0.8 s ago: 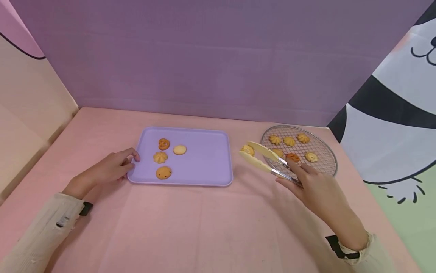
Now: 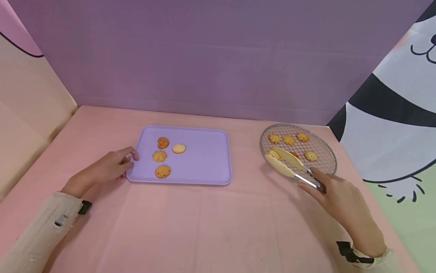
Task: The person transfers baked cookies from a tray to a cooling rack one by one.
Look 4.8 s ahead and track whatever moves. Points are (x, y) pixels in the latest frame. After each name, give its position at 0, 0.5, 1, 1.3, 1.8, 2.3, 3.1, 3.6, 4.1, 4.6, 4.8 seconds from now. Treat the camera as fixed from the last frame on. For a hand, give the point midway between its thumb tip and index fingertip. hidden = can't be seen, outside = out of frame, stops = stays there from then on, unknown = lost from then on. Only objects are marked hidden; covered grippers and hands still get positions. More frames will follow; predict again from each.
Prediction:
metal tongs with cream tips: (298, 172) (307, 176) (307, 177) (308, 177) (304, 175) (286, 175) (236, 167) (215, 162) (205, 153) (203, 151) (202, 149)
swirl cookie with dark specks: (274, 155) (283, 161) (284, 163) stops
right hand: (309, 178) (317, 182) (317, 183) (317, 182) (313, 179) (297, 179) (250, 168) (230, 164) (220, 155) (217, 154) (216, 152)

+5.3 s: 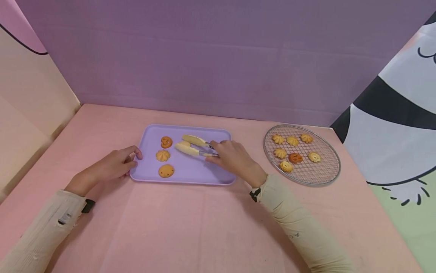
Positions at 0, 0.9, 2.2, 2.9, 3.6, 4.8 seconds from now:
metal tongs with cream tips: (204, 149) (205, 149) (233, 152) (252, 159) (278, 166) (326, 177)
plain pale round cookie: (184, 145) (185, 145) (210, 147) (226, 150) (253, 153) (302, 159)
right hand: (218, 153) (218, 152) (246, 157) (265, 162) (292, 172) (337, 184)

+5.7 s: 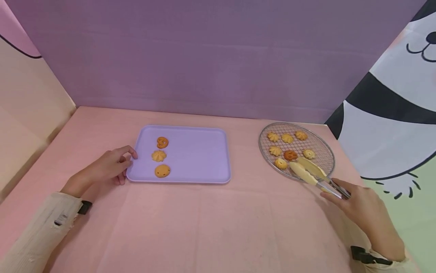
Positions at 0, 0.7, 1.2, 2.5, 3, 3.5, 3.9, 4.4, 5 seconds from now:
metal tongs with cream tips: (322, 180) (322, 179) (318, 177) (252, 168) (226, 166) (203, 159) (189, 157) (178, 159) (179, 157)
right hand: (331, 186) (331, 186) (327, 184) (265, 171) (240, 168) (218, 161) (204, 159) (195, 164) (194, 159)

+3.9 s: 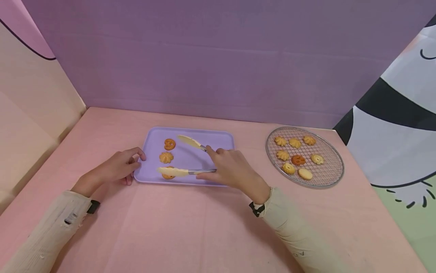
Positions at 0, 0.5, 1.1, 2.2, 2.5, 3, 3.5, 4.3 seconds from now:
metal tongs with cream tips: (196, 160) (186, 162) (186, 159) (185, 157) (186, 157) (192, 159) (209, 165) (240, 168)
golden swirl cookie: (166, 157) (166, 157) (167, 155) (166, 153) (167, 153) (168, 155) (184, 159) (214, 158)
right hand: (211, 162) (202, 167) (201, 162) (201, 161) (202, 161) (208, 162) (225, 169) (254, 173)

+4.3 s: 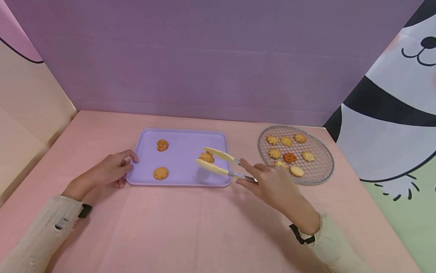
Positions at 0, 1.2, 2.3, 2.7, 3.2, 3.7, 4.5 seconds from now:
metal tongs with cream tips: (232, 167) (279, 172) (325, 175) (334, 179) (336, 182) (337, 179) (326, 176)
golden swirl cookie: (206, 158) (256, 156) (305, 158) (316, 164) (318, 168) (319, 167) (314, 169)
right hand: (246, 171) (291, 179) (334, 182) (343, 186) (344, 189) (345, 186) (335, 181)

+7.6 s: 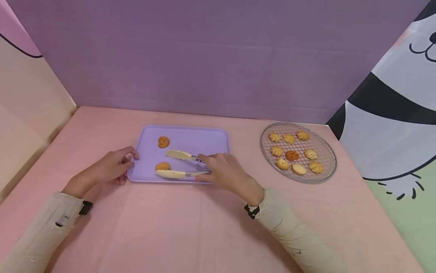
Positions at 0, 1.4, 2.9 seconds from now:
metal tongs with cream tips: (190, 166) (187, 165) (224, 150)
round chocolate chip cookie: (163, 168) (164, 163) (198, 143)
right hand: (206, 168) (203, 168) (238, 154)

